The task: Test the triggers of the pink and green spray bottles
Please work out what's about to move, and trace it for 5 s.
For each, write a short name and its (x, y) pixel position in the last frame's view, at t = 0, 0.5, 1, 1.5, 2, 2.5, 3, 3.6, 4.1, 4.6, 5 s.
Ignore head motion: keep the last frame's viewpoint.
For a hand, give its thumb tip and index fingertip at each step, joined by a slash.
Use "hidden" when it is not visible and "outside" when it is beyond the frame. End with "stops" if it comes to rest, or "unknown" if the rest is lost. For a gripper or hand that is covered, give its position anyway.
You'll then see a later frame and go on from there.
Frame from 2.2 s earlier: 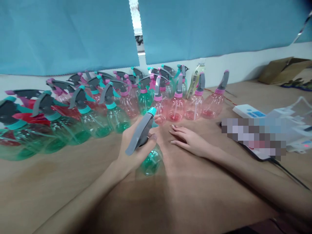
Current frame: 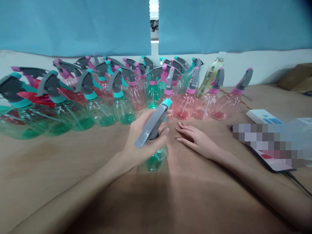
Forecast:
left hand: (167, 129)/(170, 115) (164, 128)/(167, 125) (164, 130)/(166, 130) (165, 132)/(168, 123) (163, 130)/(165, 122) (163, 129)/(166, 119) (167, 130)/(166, 118) (166, 132)/(165, 116) (166, 132)/(166, 115) (160, 134)/(167, 118) (160, 134)/(165, 126)

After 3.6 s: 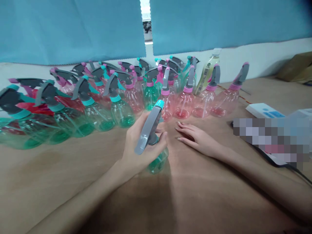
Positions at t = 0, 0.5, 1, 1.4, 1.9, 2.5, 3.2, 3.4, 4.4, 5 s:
left hand: (165, 134)/(163, 117) (164, 134)/(163, 116) (159, 136)/(165, 120) (159, 136)/(163, 127) (158, 136)/(162, 126) (160, 134)/(163, 119) (161, 134)/(162, 120) (160, 134)/(163, 119) (160, 133)/(163, 120) (160, 133)/(158, 132)

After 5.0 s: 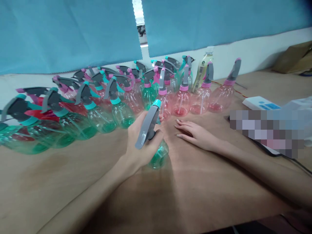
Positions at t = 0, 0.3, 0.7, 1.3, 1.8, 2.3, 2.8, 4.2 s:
left hand: (159, 130)/(157, 129) (158, 130)/(160, 127) (160, 130)/(159, 127) (160, 130)/(159, 115) (159, 131)/(159, 116) (161, 130)/(159, 120) (162, 130)/(162, 113) (160, 133)/(160, 127)

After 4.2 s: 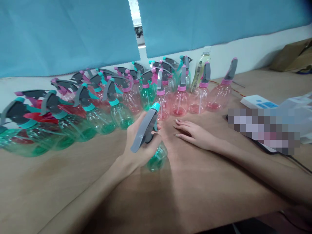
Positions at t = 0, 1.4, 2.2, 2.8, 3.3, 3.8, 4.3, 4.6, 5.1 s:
green spray bottle with grey and teal head: (152, 141) (181, 150) (140, 114) (139, 110) (138, 108) (139, 102) stops
pink spray bottle with grey and pink head: (161, 98) (161, 98) (161, 98) (161, 98) (161, 98) (161, 98) (160, 98) (162, 101) (174, 117)
left hand: (158, 133)/(158, 128) (194, 139)/(180, 115) (138, 146)/(141, 143) (144, 147)/(148, 145) (143, 146)/(147, 144) (164, 135)/(168, 134) (163, 133)/(167, 131) (162, 129)/(163, 126) (171, 125)/(162, 113)
right hand: (177, 136)/(173, 127) (173, 177)/(169, 140) (139, 127)/(144, 105) (138, 118)/(142, 98) (142, 119)/(144, 98) (161, 107)/(167, 91) (152, 104)/(163, 95) (155, 109)/(164, 99) (167, 126)/(174, 114)

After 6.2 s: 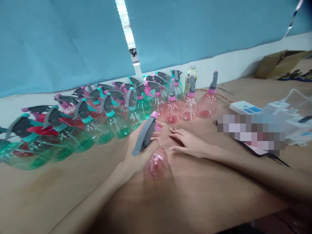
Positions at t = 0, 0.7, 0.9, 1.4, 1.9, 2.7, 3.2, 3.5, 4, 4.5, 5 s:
pink spray bottle with grey and pink head: (153, 150) (148, 146) (148, 146) (150, 144) (151, 143) (151, 145) (154, 149) stops
left hand: (155, 142)/(158, 133) (151, 141)/(152, 138) (151, 141)/(154, 136) (153, 137)/(154, 133) (154, 138)/(155, 131) (155, 141)/(161, 128) (158, 146)/(163, 135) (158, 146)/(161, 138) (157, 144)/(158, 140) (156, 144)/(155, 142) (158, 143)/(158, 139)

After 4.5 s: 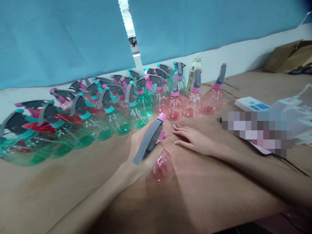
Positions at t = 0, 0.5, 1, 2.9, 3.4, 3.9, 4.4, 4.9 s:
left hand: (158, 144)/(158, 142) (161, 142)/(161, 138) (161, 141)/(162, 134) (161, 143)/(164, 136) (159, 144)/(157, 142) unknown

